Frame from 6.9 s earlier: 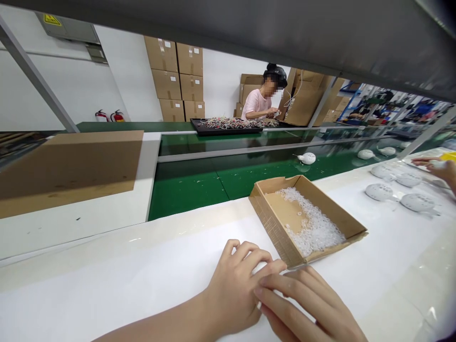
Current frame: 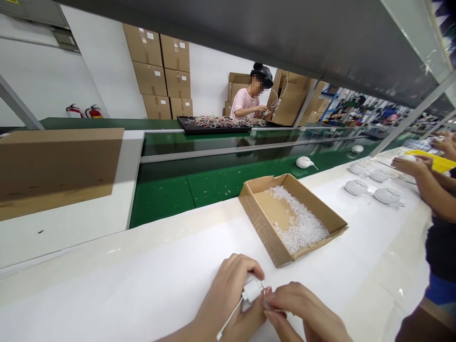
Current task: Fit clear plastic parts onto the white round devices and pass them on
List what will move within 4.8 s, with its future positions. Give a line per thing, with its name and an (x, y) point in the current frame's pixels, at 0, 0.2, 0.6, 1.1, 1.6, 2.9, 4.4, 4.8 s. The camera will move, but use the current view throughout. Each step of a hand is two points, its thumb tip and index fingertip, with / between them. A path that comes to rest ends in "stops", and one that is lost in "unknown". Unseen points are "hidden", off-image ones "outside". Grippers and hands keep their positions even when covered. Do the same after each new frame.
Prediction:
white round device: (249, 291) (258, 292) (261, 296) (265, 297) (262, 294) (263, 299) (253, 287) (250, 282)
left hand: (263, 292)/(262, 286) (265, 303)/(263, 284) (277, 313)/(271, 285) (272, 310)/(278, 289) (271, 304)/(280, 283) (273, 308)/(277, 282) (260, 269)/(266, 256) (260, 272)/(268, 259)

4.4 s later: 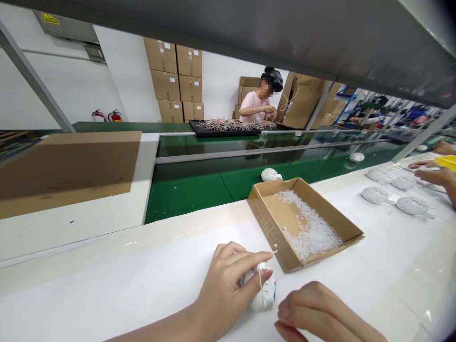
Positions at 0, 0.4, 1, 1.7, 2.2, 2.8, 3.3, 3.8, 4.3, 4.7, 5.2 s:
white round device: (259, 288) (256, 282) (262, 284) (272, 299) (271, 302) (270, 297) hidden hidden hidden hidden hidden
white round device: (269, 175) (269, 175) (269, 175) (269, 175) (269, 175) (269, 175) (269, 175) (233, 193) (270, 303) (274, 305) (265, 304)
left hand: (267, 271)/(273, 258) (267, 273)/(276, 262) (276, 292)/(277, 264) (266, 305)/(283, 281) (270, 308)/(284, 277) (264, 301)/(286, 274) (231, 212)/(234, 195) (234, 196)/(235, 194) (265, 295)/(270, 290) (265, 298)/(275, 293) (269, 302)/(276, 296)

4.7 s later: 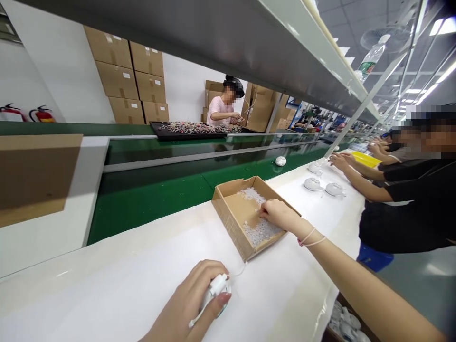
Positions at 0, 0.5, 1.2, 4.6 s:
white round device: (216, 294) (208, 296) (206, 293) (211, 296)
left hand: (222, 292)/(231, 285) (225, 295)/(232, 287) (228, 297)/(233, 287) (229, 305)/(237, 277)
right hand: (259, 217)/(261, 213) (260, 216)/(262, 215) (256, 213)/(258, 215) (255, 282)/(241, 267)

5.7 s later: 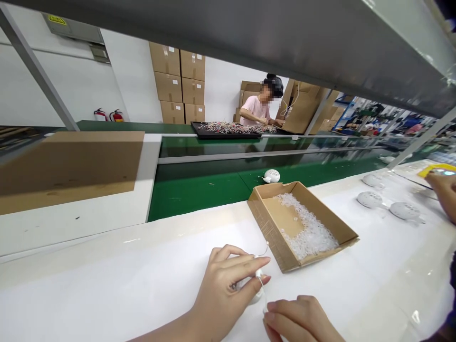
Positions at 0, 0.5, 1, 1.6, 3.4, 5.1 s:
white round device: (271, 176) (271, 176) (271, 176) (271, 176) (248, 209) (345, 297)
left hand: (261, 277)/(274, 262) (262, 277)/(274, 263) (258, 279)/(278, 261) (261, 282)/(282, 252) (242, 223)/(242, 198) (298, 292)/(289, 281)

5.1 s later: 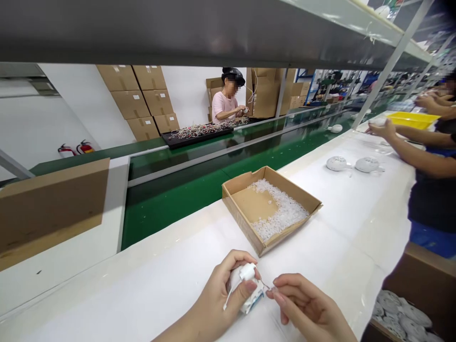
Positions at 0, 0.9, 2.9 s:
left hand: (257, 281)/(257, 270) (268, 304)/(262, 272) (267, 297)/(266, 268)

